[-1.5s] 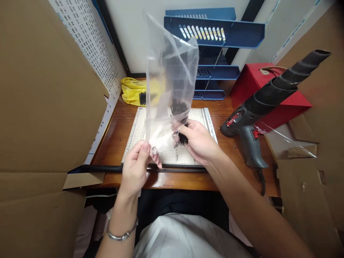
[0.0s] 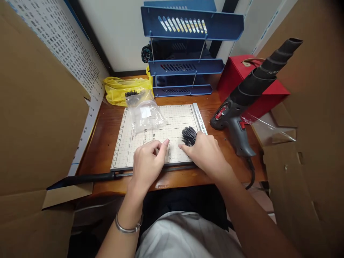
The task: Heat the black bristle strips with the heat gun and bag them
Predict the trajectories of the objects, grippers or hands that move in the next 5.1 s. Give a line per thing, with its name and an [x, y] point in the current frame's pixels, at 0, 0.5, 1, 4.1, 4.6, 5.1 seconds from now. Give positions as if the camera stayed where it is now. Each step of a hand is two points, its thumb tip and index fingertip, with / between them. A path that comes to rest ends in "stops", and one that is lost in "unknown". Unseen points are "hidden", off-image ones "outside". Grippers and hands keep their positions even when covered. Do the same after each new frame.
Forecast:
bundle of black bristle strips: [190, 137] [186, 135] [196, 130] hidden hidden hidden
left hand: [167, 142]/[162, 157] [168, 146]/[162, 160] [182, 147]/[181, 152] [178, 144]/[177, 143] [177, 145]/[177, 144] [179, 146]/[178, 146]
right hand: [181, 145]/[194, 144] [185, 144]/[190, 142] [185, 126]/[188, 137] unknown

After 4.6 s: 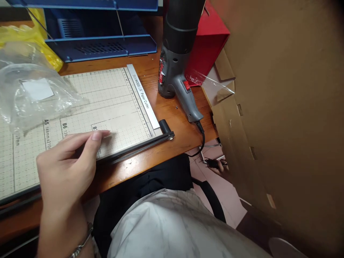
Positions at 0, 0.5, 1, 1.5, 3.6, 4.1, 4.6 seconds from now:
left hand: [99, 135]/[104, 134] [102, 136]/[107, 135] [87, 145]/[96, 139] outside outside outside outside

